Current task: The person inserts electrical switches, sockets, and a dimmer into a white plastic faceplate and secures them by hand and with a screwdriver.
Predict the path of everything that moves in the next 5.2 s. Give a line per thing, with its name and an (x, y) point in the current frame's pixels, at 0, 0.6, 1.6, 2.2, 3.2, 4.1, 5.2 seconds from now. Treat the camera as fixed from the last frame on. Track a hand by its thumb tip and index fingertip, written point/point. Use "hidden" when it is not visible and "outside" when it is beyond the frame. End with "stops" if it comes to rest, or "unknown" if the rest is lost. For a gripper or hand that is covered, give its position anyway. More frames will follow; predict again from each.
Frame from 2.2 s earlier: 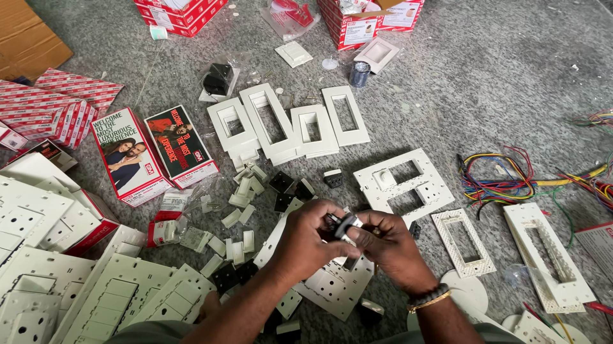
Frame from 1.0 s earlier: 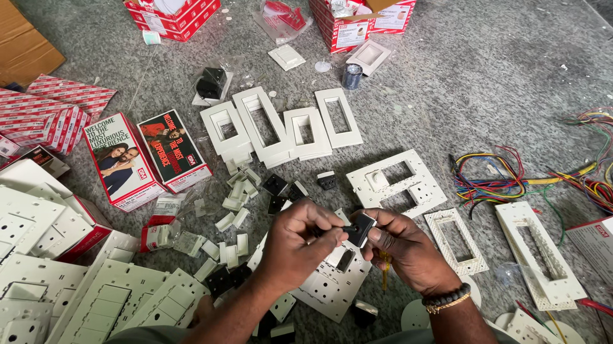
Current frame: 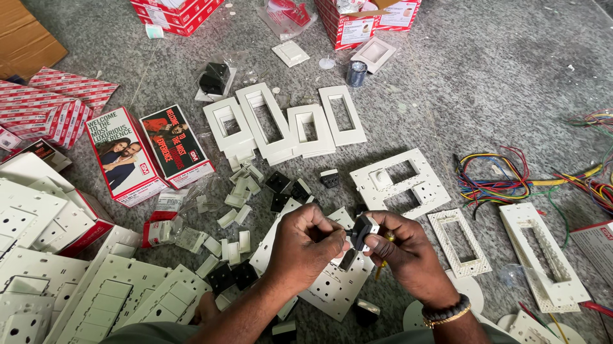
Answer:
white modular faceplate with dimmer: (321, 269) (321, 269) (316, 262) (333, 209) (349, 201) (348, 216) (327, 222)
indicator module with red lens: (363, 232) (364, 227) (372, 224) (348, 228) (363, 223) (356, 245) (342, 243)
yellow screwdriver: (382, 260) (378, 260) (399, 266) (378, 250) (375, 283) hidden hidden
left hand: (343, 234)/(332, 235) (338, 226)/(330, 227) (309, 224)/(282, 211) (281, 192)/(293, 194) (294, 202)/(306, 194) (342, 244)/(297, 181) (318, 207)/(312, 200)
right hand: (368, 239)/(358, 222) (364, 237)/(355, 218) (376, 240)/(371, 227) (345, 241)/(355, 229) (364, 227)/(363, 231) (353, 247)/(363, 229) (346, 233)/(356, 247)

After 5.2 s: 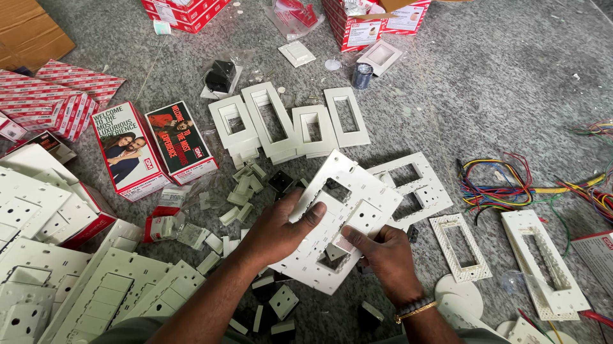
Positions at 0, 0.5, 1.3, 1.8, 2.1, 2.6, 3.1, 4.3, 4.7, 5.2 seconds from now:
white modular faceplate with dimmer: (330, 222) (312, 210) (280, 201) (280, 201) (284, 201) (298, 233) (308, 277) (323, 258) (327, 254) (309, 275)
indicator module with red lens: (344, 243) (328, 228) (294, 211) (292, 212) (296, 214) (319, 247) (332, 294) hidden hidden (307, 298)
white and black switch module: (371, 314) (371, 314) (354, 289) (340, 279) (326, 258) (355, 242) (348, 235) (335, 254) (334, 256) (330, 255)
left hand: (322, 206)/(316, 199) (307, 193)/(299, 180) (277, 178)/(268, 173) (278, 180)/(269, 175) (283, 181)/(273, 175) (286, 186)/(291, 194) (322, 219)/(320, 228) (337, 273)/(320, 246) (325, 280)/(319, 239) (340, 278)/(307, 243)
right hand: (348, 233)/(358, 247) (370, 235)/(368, 238) (362, 289)/(366, 283) (346, 285)/(347, 272) (331, 267)/(333, 252) (366, 246)/(360, 229) (347, 247)/(355, 233) (340, 251)/(351, 240) (342, 253)/(361, 252) (338, 262)/(341, 242)

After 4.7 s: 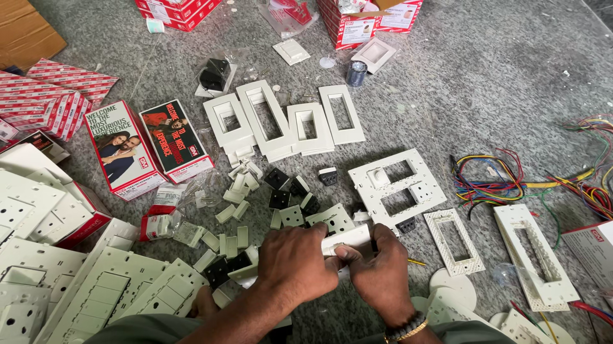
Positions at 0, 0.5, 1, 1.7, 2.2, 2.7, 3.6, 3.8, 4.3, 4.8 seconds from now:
white modular faceplate with dimmer: (326, 248) (308, 270) (303, 267) (305, 278) (315, 276) (315, 275) (315, 239) (314, 228) (315, 223) (313, 228)
indicator module with red lens: hidden (306, 292) (298, 290) (308, 299) (318, 305) (328, 305) (339, 244) (336, 231) stops
white and black switch module: (333, 248) (330, 247) (323, 250) (333, 249) (343, 234) (343, 240) (307, 194) (298, 187) (297, 190) (293, 196)
left hand: (324, 274)/(317, 234) (338, 272)/(305, 238) (329, 273)/(300, 246) (348, 276)/(308, 253) (330, 224)/(305, 253) (333, 227)/(339, 238) (296, 184)/(300, 195) (285, 177)/(287, 185) (290, 174)/(293, 182) (302, 185)/(300, 186)
right hand: (340, 248)/(360, 247) (336, 257)/(340, 236) (331, 257)/(352, 242) (337, 246)/(338, 242) (355, 229)/(350, 243) (342, 242)/(347, 234) (372, 219)/(354, 234) (354, 227)/(344, 227) (354, 231)/(347, 221) (349, 233)/(339, 220)

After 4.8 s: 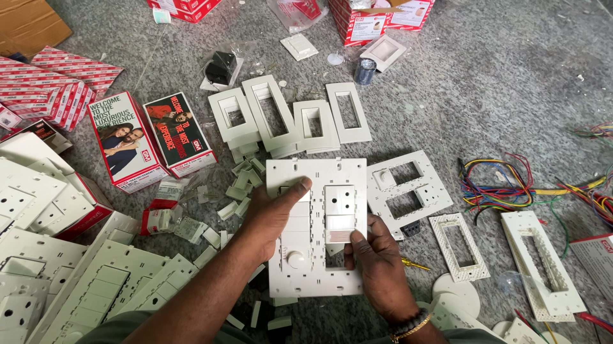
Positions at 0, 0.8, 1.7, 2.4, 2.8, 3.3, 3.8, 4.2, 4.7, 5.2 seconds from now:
white modular faceplate with dimmer: (317, 227) (319, 228) (322, 212) (320, 216) (336, 201) (356, 186) (296, 165) (300, 169) (291, 162) (280, 154)
indicator module with red lens: (340, 236) (341, 234) (343, 221) (342, 221) (361, 209) (379, 197) (316, 175) (320, 179) (310, 172) (302, 166)
white and black switch module: (298, 194) (298, 191) (308, 174) (306, 175) (331, 157) (362, 143) (307, 124) (311, 127) (300, 121) (287, 113)
white and black switch module: hidden hidden hidden hidden hidden hidden (361, 251) (361, 251) (336, 269) (329, 266)
small socket module: (411, 229) (411, 229) (411, 229) (411, 229) (411, 229) (411, 229) (411, 229) (409, 230) (374, 241) (374, 241)
left hand: (307, 184)/(305, 184) (318, 192)/(267, 168) (316, 195)/(293, 162) (291, 173)/(297, 172) (308, 182)/(314, 176) (324, 203)/(332, 180) (243, 153)/(274, 155) (248, 154)/(277, 156) (236, 150)/(266, 151) (222, 145)/(251, 144)
right hand: (354, 233)/(344, 220) (355, 232)/(350, 214) (362, 220)/(357, 213) (361, 218)/(353, 213) (381, 210)/(374, 204) (398, 206)/(392, 203) (466, 224)/(461, 225) (414, 237)/(419, 223) (331, 276)/(344, 258) (335, 284)/(320, 256)

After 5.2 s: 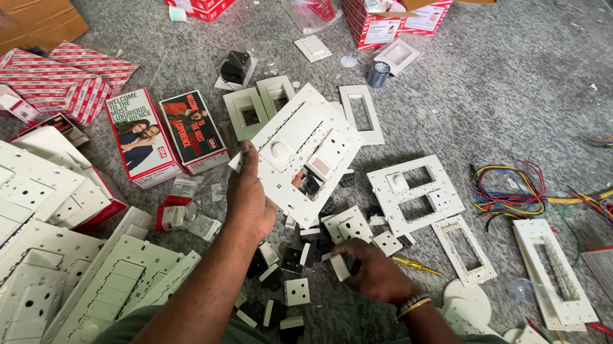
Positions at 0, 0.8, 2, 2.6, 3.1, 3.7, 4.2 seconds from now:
white modular faceplate with dimmer: (299, 155) (283, 151) (355, 199) (354, 193) (376, 196) (288, 140) (283, 147)
indicator module with red lens: (320, 167) (304, 164) hidden (368, 210) (383, 221) (310, 155) (306, 159)
white and black switch module: (307, 115) (291, 109) (377, 160) (373, 153) (413, 167) (294, 102) (288, 108)
white and black switch module: (341, 268) hidden (352, 277) stops
white and black switch module: (324, 252) (299, 257) (368, 223) (358, 219) (370, 227) (305, 165) (300, 169)
left hand: (245, 144)/(269, 144) (233, 140)/(259, 142) (298, 179)/(311, 181) (292, 177)/(304, 180) (329, 198)/(349, 201) (234, 140)/(243, 147) (235, 144)/(247, 152)
right hand: (346, 286)/(332, 257) (305, 272)/(301, 246) (360, 235)/(373, 221) (387, 217)/(402, 210) (372, 225)/(371, 232) (353, 250)/(356, 237) (333, 266)/(332, 242)

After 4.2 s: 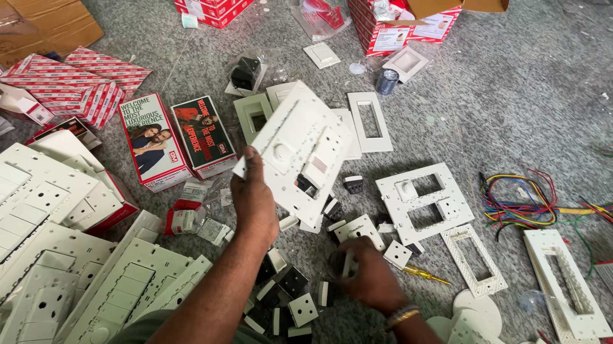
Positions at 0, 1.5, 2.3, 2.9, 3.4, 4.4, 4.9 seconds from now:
white modular faceplate with dimmer: (295, 153) (358, 194) (375, 188) (390, 194) (375, 187) (374, 217) (377, 226)
indicator module with red lens: (318, 165) (378, 205) (391, 212) (400, 222) (389, 212) (366, 237) (368, 246)
white and black switch module: (301, 115) (369, 150) (400, 145) (431, 165) (402, 148) (414, 202) (419, 214)
white and black switch module: (312, 176) (369, 213) (380, 220) (388, 229) (377, 220) (353, 235) (355, 243)
white and black switch module: (345, 264) (368, 228) (368, 231) (372, 238) (362, 229) (339, 235) (340, 241)
left hand: (248, 150)/(258, 157) (299, 182)/(317, 186) (314, 189)/(330, 181) (350, 208)/(359, 181) (327, 187)/(337, 183) (360, 219)/(319, 173) (361, 217)/(332, 174)
right hand: (342, 273)/(342, 248) (367, 243)/(376, 224) (377, 238)/(370, 228) (373, 240)/(367, 239) (371, 236)/(366, 244) (409, 219)/(423, 210) (425, 214)/(417, 223)

